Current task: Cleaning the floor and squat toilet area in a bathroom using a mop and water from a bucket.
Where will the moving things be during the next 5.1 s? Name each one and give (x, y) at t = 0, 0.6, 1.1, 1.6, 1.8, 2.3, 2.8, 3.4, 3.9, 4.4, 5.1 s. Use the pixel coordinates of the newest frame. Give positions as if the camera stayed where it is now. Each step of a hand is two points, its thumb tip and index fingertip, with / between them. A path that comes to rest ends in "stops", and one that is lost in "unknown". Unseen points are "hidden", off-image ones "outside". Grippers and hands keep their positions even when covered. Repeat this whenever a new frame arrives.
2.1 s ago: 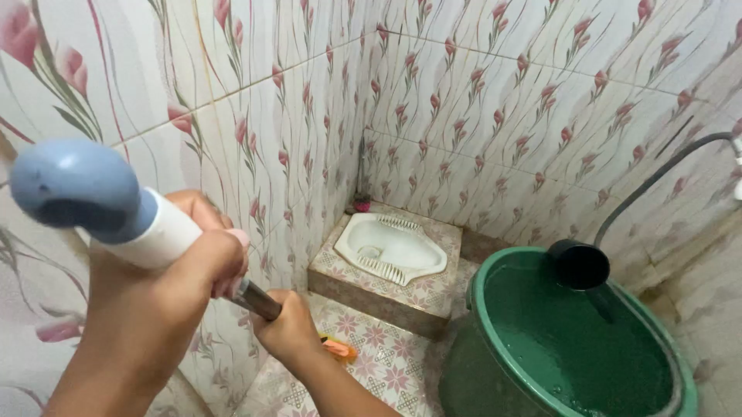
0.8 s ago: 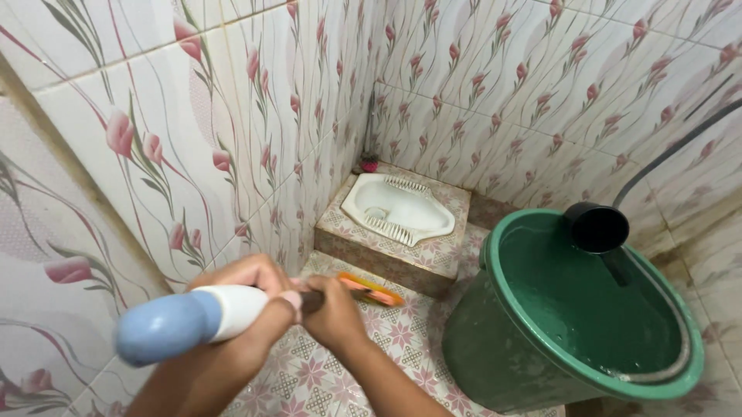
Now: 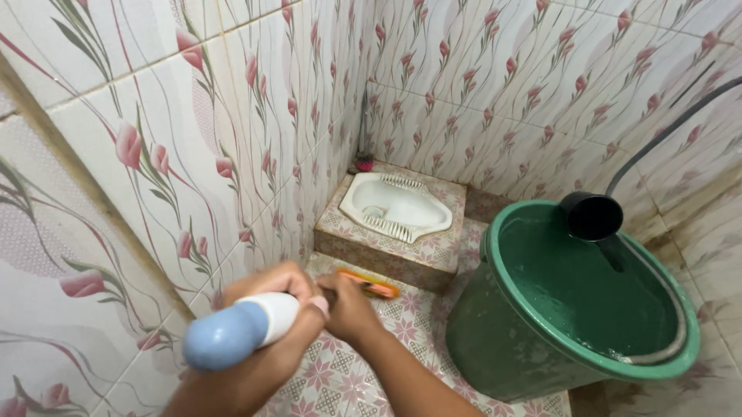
long-handled floor brush with blue-white grip and orange head: (320, 298) (286, 294) (329, 327) (289, 314) (291, 311) (269, 287) (252, 273) (363, 256) (353, 209) (444, 310) outside
left hand: (322, 307)/(299, 318) (284, 306)/(261, 318) (301, 335)/(287, 344) (281, 289)/(261, 311) (287, 294)/(271, 308) (234, 251)/(220, 268) (208, 243)/(188, 259) (357, 230)/(337, 243) (338, 143)/(326, 151) (423, 258)/(417, 262) outside/(519, 412)
right hand: (305, 309)/(312, 305) (266, 303)/(280, 297) (326, 325)/(333, 329) (273, 320)/(273, 323) (281, 314)/(285, 320) (276, 287)/(283, 298) (257, 280)/(267, 286) (347, 263)/(350, 260) (354, 228)/(357, 231) (452, 328)/(455, 330) (533, 413)/outside

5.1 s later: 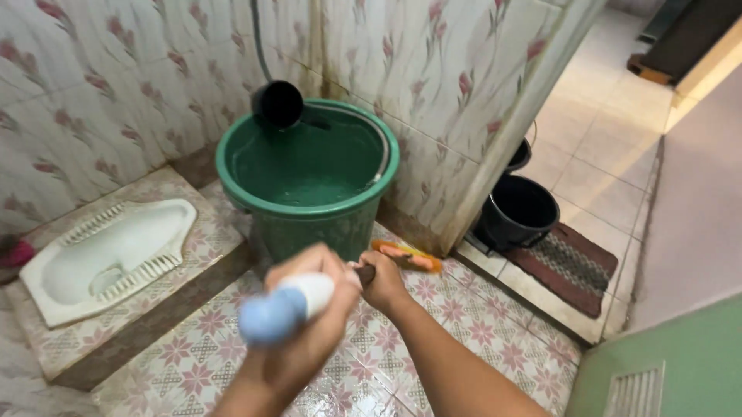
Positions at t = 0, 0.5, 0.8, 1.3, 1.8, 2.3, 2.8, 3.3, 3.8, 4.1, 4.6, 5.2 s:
long-handled floor brush with blue-white grip and orange head: (362, 276) (335, 256) (355, 262) (418, 246) (505, 291) (408, 191) (426, 256) (325, 147) (410, 250) (371, 179) (455, 254) (453, 165)
left hand: (355, 277)/(338, 298) (306, 235)/(293, 245) (318, 230)/(305, 241) (425, 219)/(409, 234) (499, 276)/(493, 276) (421, 134)/(405, 142) (390, 210)/(379, 209) (302, 60)/(283, 65) (376, 199)/(362, 199) (356, 52)/(332, 76) (431, 217)/(420, 216) (430, 99)/(425, 98)
right hand: (356, 272)/(363, 274) (340, 254)/(345, 262) (364, 272)/(368, 273) (397, 256)/(405, 257) (491, 297)/(494, 302) (391, 210)/(393, 211) (435, 279)/(440, 281) (326, 169)/(333, 180) (418, 274)/(423, 279) (372, 212)/(376, 224) (456, 275)/(463, 277) (466, 192)/(463, 205)

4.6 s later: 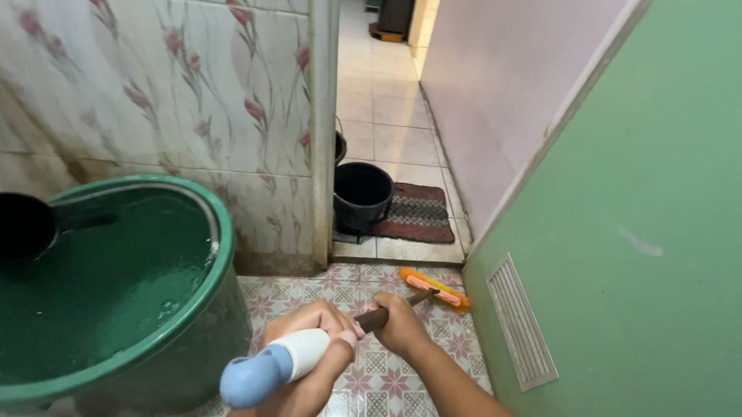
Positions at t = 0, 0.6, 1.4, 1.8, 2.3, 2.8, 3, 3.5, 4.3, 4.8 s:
long-handled floor brush with blue-white grip and orange head: (370, 321) (307, 226) (266, 223) (278, 258) (268, 232) (284, 315) (229, 288) (145, 232) (114, 268) (87, 401)
left hand: (344, 340)/(333, 350) (247, 188)/(240, 191) (205, 168)/(196, 170) (214, 183)/(205, 184) (202, 174)/(187, 181) (215, 237)/(203, 235) (144, 212)/(131, 212) (42, 161)/(30, 165) outside outside
right hand: (370, 318)/(377, 315) (327, 230)/(333, 245) (306, 240)/(306, 247) (317, 278)/(314, 290) (306, 247)/(308, 256) (333, 333)/(333, 344) (293, 304)/(289, 318) (202, 253)/(202, 259) (188, 269)/(192, 268) (199, 399)/(200, 408)

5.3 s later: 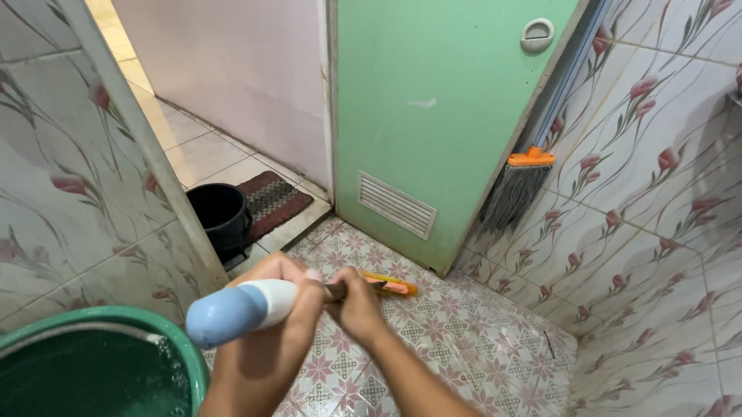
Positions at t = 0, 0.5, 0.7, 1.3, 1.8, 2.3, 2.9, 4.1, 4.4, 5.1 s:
long-handled floor brush with blue-white grip and orange head: (333, 291) (310, 279) (291, 290) (245, 237) (269, 261) (286, 265) (296, 270) (389, 295) (424, 286) (541, 327)
left hand: (324, 284)/(312, 305) (301, 250)/(294, 246) (292, 268)/(275, 293) (231, 208)/(228, 221) (263, 259)/(253, 270) (277, 260)/(266, 271) (288, 283)/(273, 291) (400, 286)/(382, 306) (446, 278)/(429, 297) (614, 339)/(583, 350)
right hand: (319, 305)/(336, 297) (298, 269)/(302, 273) (279, 275)/(287, 293) (243, 246)/(248, 249) (263, 259)/(268, 260) (282, 263)/(290, 266) (292, 271)/(300, 274) (378, 290)/(387, 291) (404, 281)/(409, 281) (501, 306)/(500, 296)

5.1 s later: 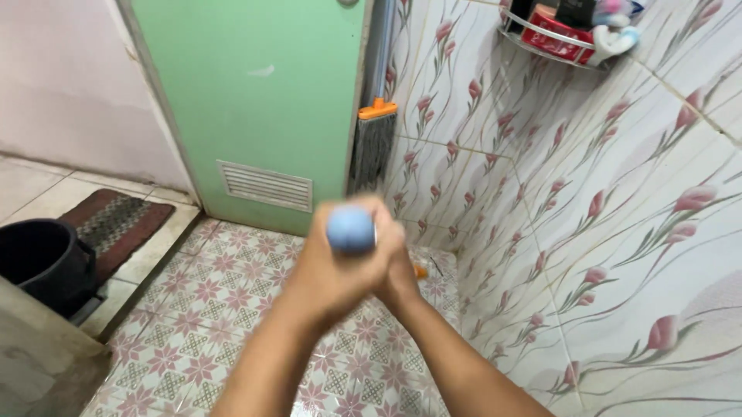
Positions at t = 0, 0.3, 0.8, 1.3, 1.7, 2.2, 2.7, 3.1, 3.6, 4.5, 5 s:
long-handled floor brush with blue-white grip and orange head: (373, 248) (413, 252) (451, 234) (462, 236) (490, 259) (452, 247) (355, 259) (294, 302) (173, 295) (124, 324) (14, 354)
left hand: (399, 232)/(383, 250) (445, 230)/(432, 250) (504, 170)/(487, 192) (507, 210)/(490, 223) (540, 256)/(522, 267) (505, 196)/(485, 221) (400, 198)/(379, 219) (306, 332)/(292, 338) (106, 257)/(99, 297) (94, 351)/(80, 363) outside
right hand: (351, 245)/(351, 237) (385, 244)/(384, 242) (420, 236)/(420, 240) (432, 233)/(427, 242) (467, 242)/(453, 243) (397, 235)/(395, 211) (324, 270)/(323, 255) (279, 298)/(283, 299) (178, 296)/(183, 300) (134, 321)/(142, 312) (14, 350)/(32, 351)

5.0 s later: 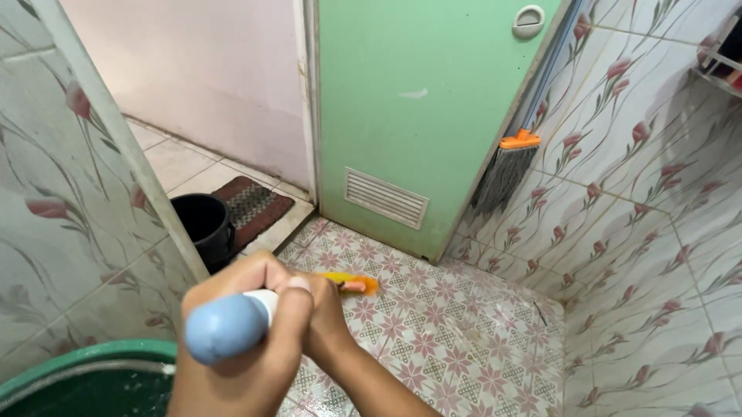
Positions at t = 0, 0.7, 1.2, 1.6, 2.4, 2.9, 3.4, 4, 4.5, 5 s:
long-handled floor brush with blue-white grip and orange head: (294, 299) (266, 329) (267, 317) (234, 305) (331, 370) outside outside outside outside outside
left hand: (304, 281)/(292, 304) (262, 312)/(257, 343) (260, 291)/(259, 317) (180, 296)/(176, 320) (296, 377)/(296, 404) outside outside outside outside outside
right hand: (271, 293)/(275, 297) (235, 331)/(247, 327) (265, 306)/(267, 312) (237, 297)/(243, 301) (322, 348)/(339, 358) (506, 411)/outside outside outside (357, 381)/(359, 385) (478, 409)/(480, 402)

